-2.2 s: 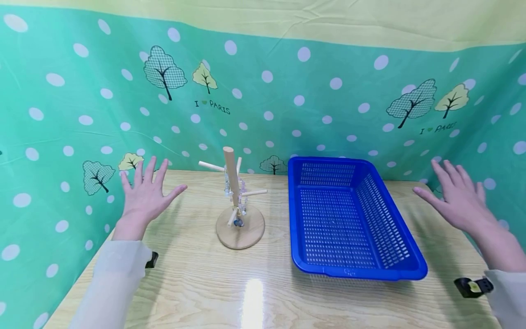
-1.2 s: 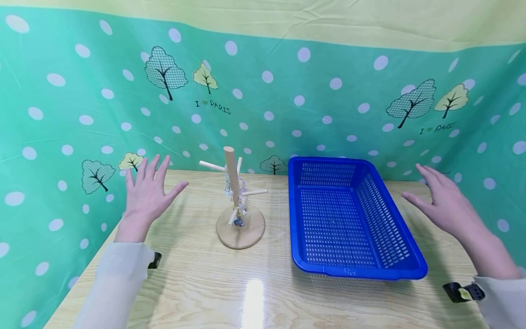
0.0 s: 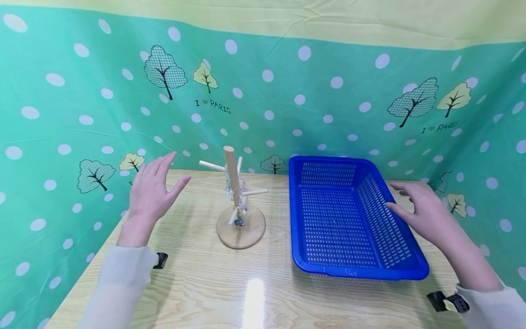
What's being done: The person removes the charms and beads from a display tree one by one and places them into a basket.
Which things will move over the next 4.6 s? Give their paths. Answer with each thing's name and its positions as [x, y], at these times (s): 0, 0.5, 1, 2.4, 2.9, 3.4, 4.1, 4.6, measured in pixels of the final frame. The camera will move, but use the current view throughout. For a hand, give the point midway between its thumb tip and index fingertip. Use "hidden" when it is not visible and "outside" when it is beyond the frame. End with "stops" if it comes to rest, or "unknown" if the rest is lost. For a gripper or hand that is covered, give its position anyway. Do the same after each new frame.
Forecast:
left hand: [177, 165] [185, 160] [195, 159] stops
right hand: [387, 194] [382, 200] [373, 203] [326, 196] [310, 189] [291, 180] [255, 175] [241, 182]

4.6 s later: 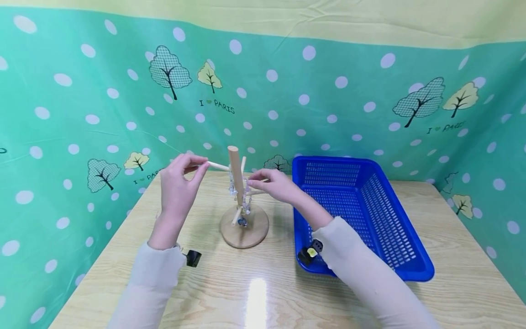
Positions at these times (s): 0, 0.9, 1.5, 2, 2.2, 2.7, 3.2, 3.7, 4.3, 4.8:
pale pink bead bracelet: [248, 197] [248, 198] [250, 197] [254, 198] [256, 198] [262, 198] [269, 199] [283, 186] [305, 178] [312, 183]
right hand: [245, 182] [244, 193] [250, 195] [256, 195] [258, 195] [265, 194] [271, 189] [287, 177] [311, 169] [317, 175]

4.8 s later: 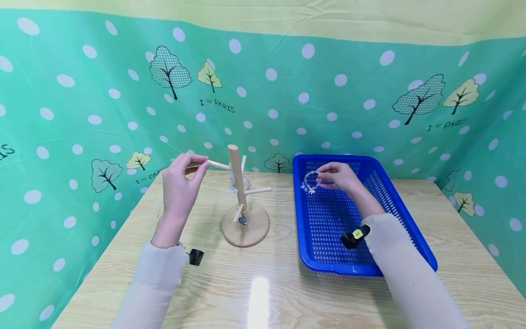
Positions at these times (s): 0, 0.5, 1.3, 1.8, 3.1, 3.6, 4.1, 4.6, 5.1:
pale pink bead bracelet: [311, 181] [313, 194] [317, 200] stops
right hand: [317, 173] [315, 187] [322, 194] [323, 194] [304, 163] [272, 166] [253, 171] [244, 178] [244, 181]

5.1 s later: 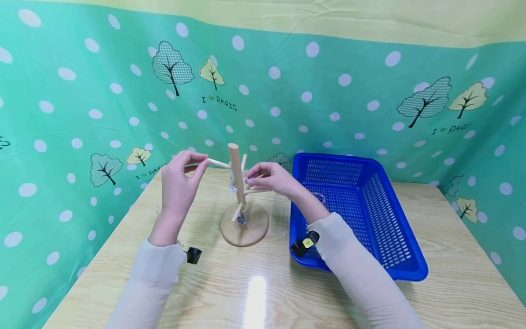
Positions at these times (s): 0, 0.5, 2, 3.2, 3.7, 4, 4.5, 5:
clear bead bracelet with charm: [244, 183] [245, 182] [245, 178] [247, 168] [251, 163] [257, 162] [274, 163] [290, 163]
right hand: [244, 180] [244, 181] [245, 170] [248, 158] [251, 155] [258, 155] [274, 156] [292, 156]

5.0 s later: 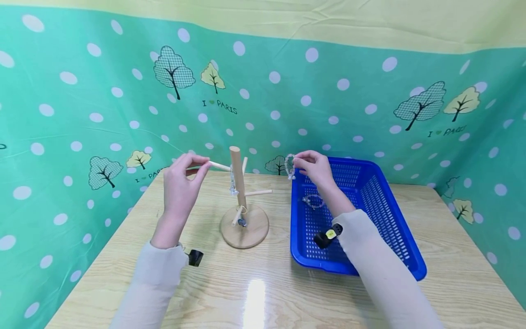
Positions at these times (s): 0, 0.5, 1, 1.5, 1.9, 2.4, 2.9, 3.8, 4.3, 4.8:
clear bead bracelet with charm: [290, 165] [303, 167] [319, 177] [329, 195] [334, 198] stops
right hand: [292, 158] [308, 160] [323, 171] [332, 188] [339, 192] [338, 173] [329, 159] [288, 167] [246, 196] [228, 214]

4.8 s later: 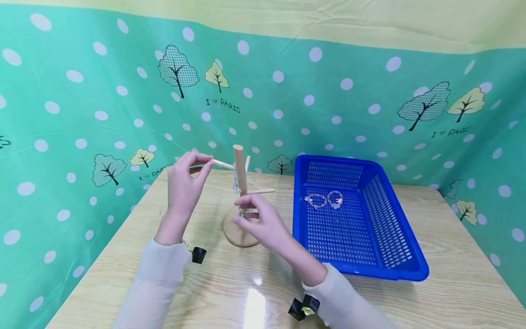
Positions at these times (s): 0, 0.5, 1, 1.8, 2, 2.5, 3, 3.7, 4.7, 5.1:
key ring with blue charm: [244, 217] [244, 217] [244, 217] [243, 215] [243, 216] [243, 218] [240, 222] [237, 227] [234, 235] [236, 236]
right hand: [231, 212] [231, 211] [238, 209] [241, 213] [242, 214] [241, 217] [241, 218] [238, 222] [235, 229] [237, 231]

